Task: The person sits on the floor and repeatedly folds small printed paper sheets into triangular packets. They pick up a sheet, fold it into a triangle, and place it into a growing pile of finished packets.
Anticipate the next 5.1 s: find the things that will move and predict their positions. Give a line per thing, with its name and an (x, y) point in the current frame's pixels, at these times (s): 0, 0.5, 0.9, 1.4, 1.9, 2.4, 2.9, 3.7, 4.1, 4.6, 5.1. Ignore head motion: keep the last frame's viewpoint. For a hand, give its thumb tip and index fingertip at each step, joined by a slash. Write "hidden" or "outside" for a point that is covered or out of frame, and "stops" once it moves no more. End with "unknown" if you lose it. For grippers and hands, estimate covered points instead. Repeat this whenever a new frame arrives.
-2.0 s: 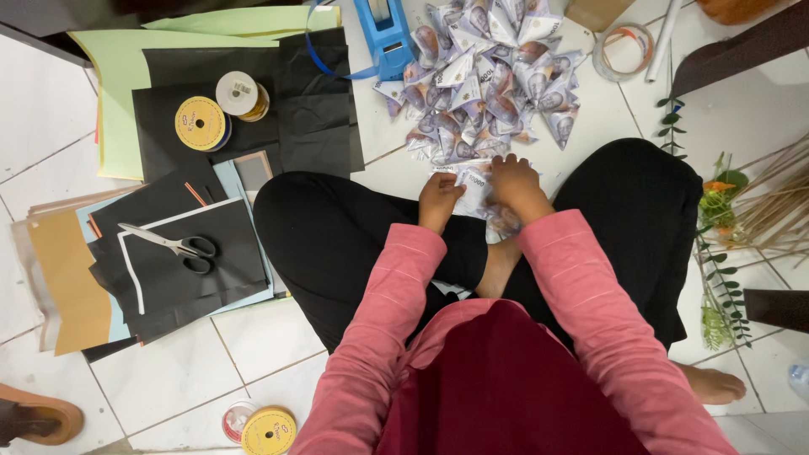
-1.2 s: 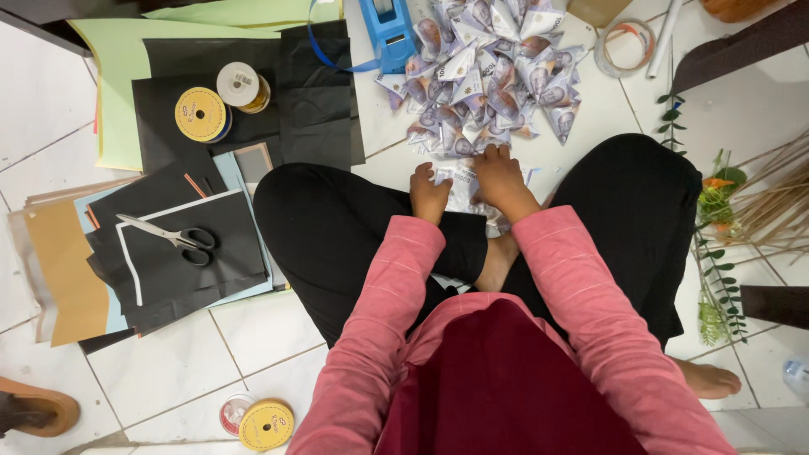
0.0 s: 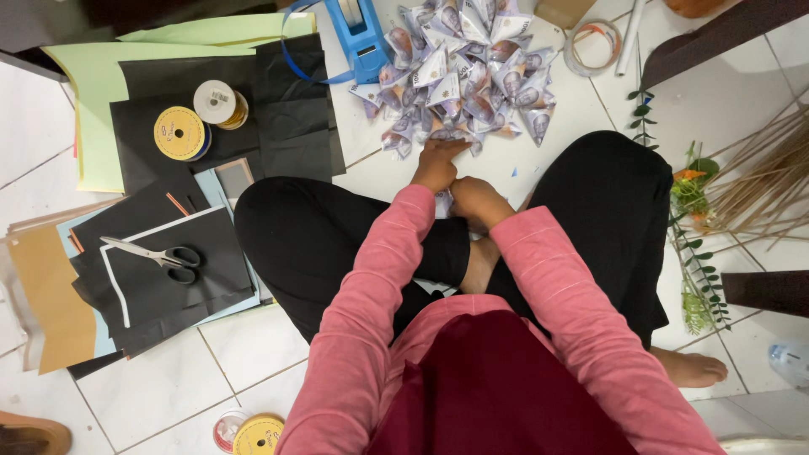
stack of purple banknotes: (445, 202) (467, 168) (457, 170) (457, 167) (446, 188) (454, 197) stops
purple banknote: hidden hidden hidden hidden hidden (443, 179) (448, 168) (432, 153) (431, 152) (440, 157) (444, 159)
left hand: (448, 161)/(470, 145) (437, 128)/(454, 120) (401, 152)/(395, 139) (405, 137)/(408, 128) (435, 195)/(423, 167) (427, 188)/(414, 168) (425, 182)/(409, 161) (407, 159)/(390, 146) (406, 159)/(385, 152) (441, 179)/(425, 143) (450, 179)/(428, 148)
right hand: (453, 208)/(456, 194) (460, 176)/(450, 163) (456, 179)/(444, 169) (458, 172)/(447, 165) (456, 190)/(448, 170) (454, 177)/(450, 162) (454, 166)/(450, 150) (462, 165)/(465, 155) (452, 144)/(453, 163) (457, 158)/(448, 147) (455, 154)/(451, 142)

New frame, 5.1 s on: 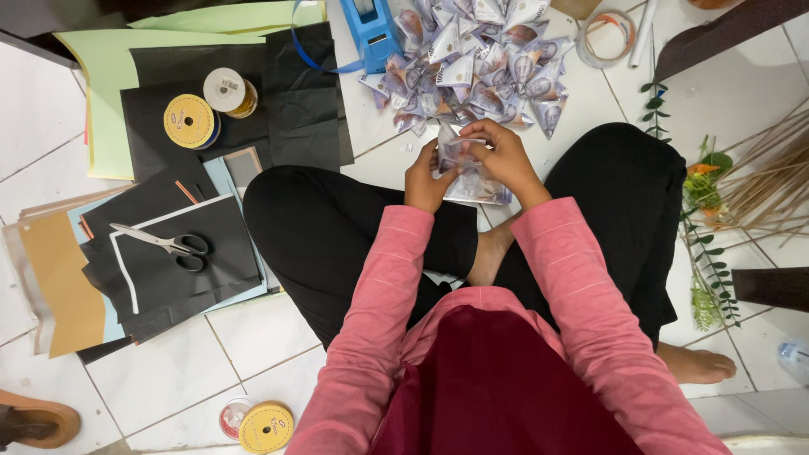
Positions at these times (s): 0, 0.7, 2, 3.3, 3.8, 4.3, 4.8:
purple banknote: (455, 149) (461, 146) (458, 139) (463, 138) (470, 121) (435, 126) (436, 133)
left hand: (460, 170)/(439, 139) (469, 175)/(455, 146) (454, 161)/(445, 141) (461, 162)/(457, 145) (451, 145)/(453, 133) (435, 129)/(434, 129) (437, 134)/(432, 128)
right hand: (467, 144)/(463, 132) (469, 146)/(473, 124) (474, 124)/(473, 125) (471, 136)/(477, 114) (484, 121)/(493, 108) (440, 145)/(441, 150) (462, 130)/(465, 124)

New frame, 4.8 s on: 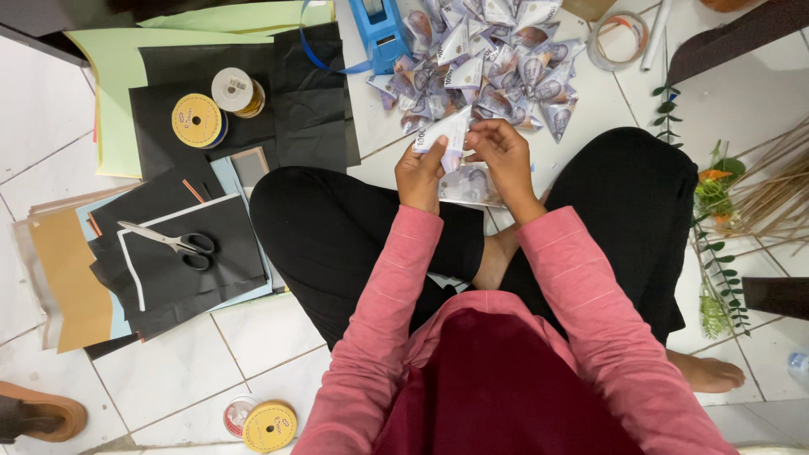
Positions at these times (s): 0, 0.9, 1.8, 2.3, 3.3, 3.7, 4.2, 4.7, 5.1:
purple banknote: (445, 136) (422, 130) (413, 127) (417, 128) (437, 132) stops
left hand: (445, 138)/(441, 132) (430, 134)/(421, 128) (419, 126)/(411, 120) (423, 129)/(415, 123) (441, 140)/(433, 134) (446, 138)/(438, 132) stops
right hand: (471, 134)/(475, 129) (462, 89)/(465, 77) (390, 28)/(403, 50) (390, 52)/(395, 55) (455, 138)/(452, 134) (457, 142)/(460, 139) stops

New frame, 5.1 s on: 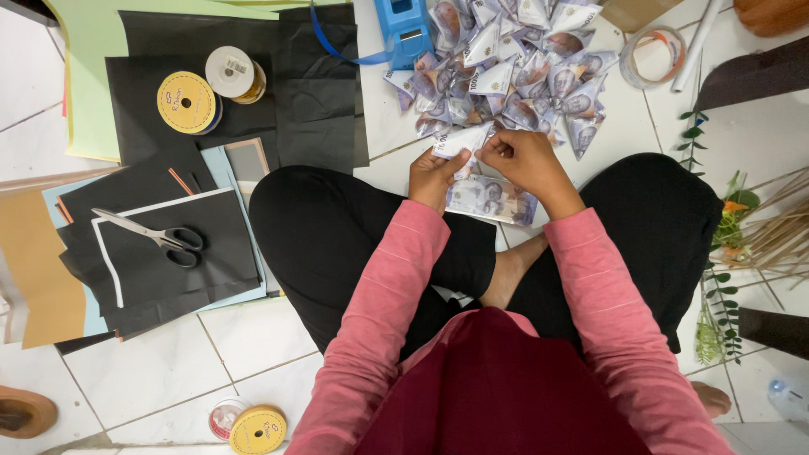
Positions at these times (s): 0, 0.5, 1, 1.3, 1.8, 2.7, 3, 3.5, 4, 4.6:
purple banknote: (464, 143) (459, 143) (461, 143) (466, 147) (475, 157) (560, 29) stops
purple banknote: hidden hidden hidden hidden hidden hidden (477, 188) (495, 158) (480, 145) (492, 151)
left hand: (469, 154)/(461, 147) (471, 154)/(457, 141) (467, 155)/(457, 144) (466, 156)/(460, 147) (478, 170)/(470, 154) (464, 193)/(445, 171) (459, 187)/(445, 171) (473, 162)/(453, 148) (446, 148)/(432, 133) (479, 174)/(467, 130)
right hand: (482, 157)/(486, 154) (477, 159)/(477, 153) (477, 159)/(480, 140) (475, 161)/(488, 131) (493, 150)/(494, 126) (512, 168)/(516, 150) (488, 195)/(490, 169) (509, 158)/(514, 142) (518, 156)/(520, 148) (511, 151)/(520, 130)

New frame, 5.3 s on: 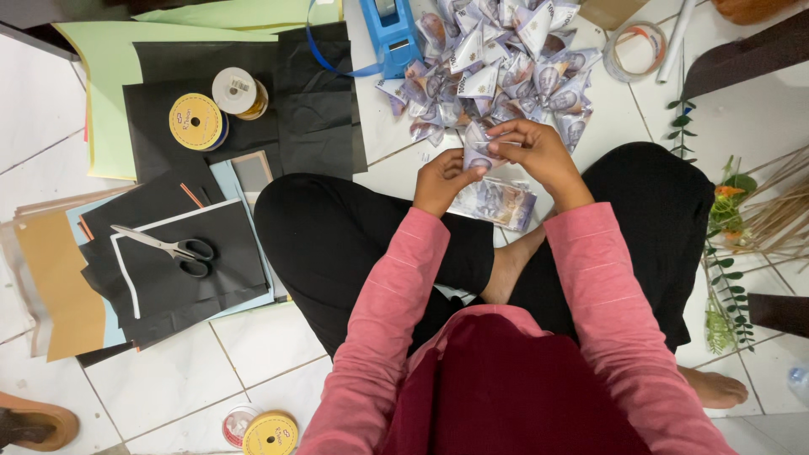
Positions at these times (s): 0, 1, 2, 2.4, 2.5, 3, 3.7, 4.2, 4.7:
purple banknote: (480, 147) (479, 142) (496, 166) (499, 166) (499, 165) (478, 139) (499, 130) (454, 130) (439, 139)
left hand: (486, 171)/(473, 151) (480, 173)/(473, 153) (496, 190)/(491, 170) (495, 189)/(495, 171) (493, 191)/(496, 172) (472, 165)/(470, 149) (464, 157)/(455, 144) (437, 135)/(448, 140) (434, 150)/(430, 144)
right hand: (491, 149)/(489, 132) (506, 127)/(506, 128) (492, 164)/(489, 130) (495, 159)/(493, 129) (496, 159)/(494, 128) (519, 116)/(514, 111) (509, 132)/(515, 117) (460, 149)/(458, 146) (453, 147)/(471, 136)

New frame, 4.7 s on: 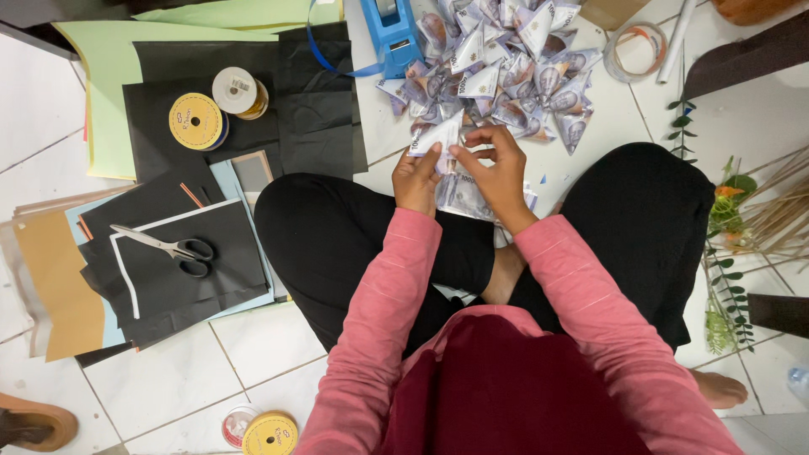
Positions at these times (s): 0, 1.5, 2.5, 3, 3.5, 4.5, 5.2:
purple banknote: (440, 139) (405, 129) (402, 125) (433, 125) (448, 132) (443, 131) (455, 142)
left hand: (435, 150)/(430, 144) (414, 137)/(400, 130) (412, 133)/(397, 126) (445, 136)/(430, 125) (460, 146)/(446, 133) (454, 142)/(441, 130) (454, 155)/(450, 147)
right hand: (454, 147)/(472, 136) (408, 23)/(413, 50) (423, 56)/(419, 61) (457, 148)/(452, 116) (470, 141)/(470, 113) (464, 143)/(474, 109) (455, 154)/(463, 119)

